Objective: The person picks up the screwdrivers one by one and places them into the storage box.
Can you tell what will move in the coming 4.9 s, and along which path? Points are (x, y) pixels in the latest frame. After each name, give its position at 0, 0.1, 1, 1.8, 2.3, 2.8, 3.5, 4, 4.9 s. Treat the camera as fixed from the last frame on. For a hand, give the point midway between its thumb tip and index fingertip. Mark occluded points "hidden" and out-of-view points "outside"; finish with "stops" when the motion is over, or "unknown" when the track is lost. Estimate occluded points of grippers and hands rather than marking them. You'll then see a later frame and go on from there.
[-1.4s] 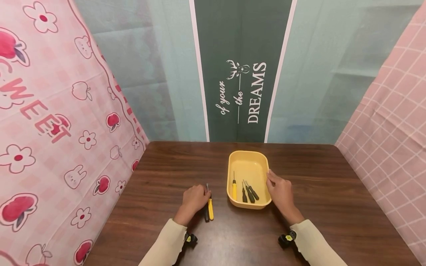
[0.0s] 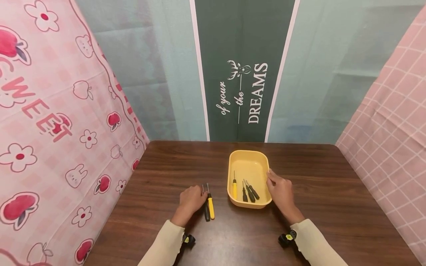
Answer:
black-handled screwdriver: (206, 205) (206, 205) (207, 205) (207, 204) (206, 204) (206, 203) (205, 199) stops

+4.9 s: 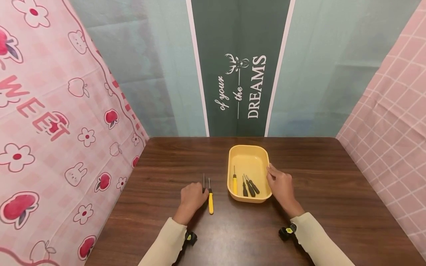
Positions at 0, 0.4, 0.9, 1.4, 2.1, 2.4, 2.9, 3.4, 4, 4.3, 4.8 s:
black-handled screwdriver: (204, 192) (206, 190) (211, 187) (217, 185) (218, 185) (219, 184) (220, 183) (222, 181) (224, 181) stops
left hand: (207, 195) (208, 194) (214, 191) (220, 189) (222, 189) (223, 188) (225, 186) (227, 184) (228, 184) stops

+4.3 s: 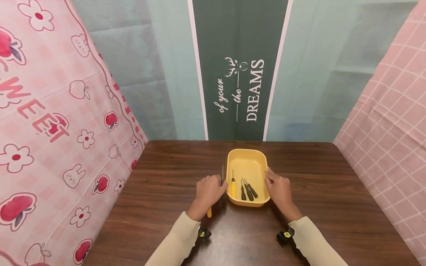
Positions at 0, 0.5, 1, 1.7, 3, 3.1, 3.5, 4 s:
black-handled screwdriver: (222, 184) (225, 182) (227, 180) (231, 181) (234, 180) (235, 180) (237, 180) (239, 180)
left hand: (226, 187) (228, 185) (230, 183) (234, 184) (237, 184) (238, 184) (240, 184) (242, 185)

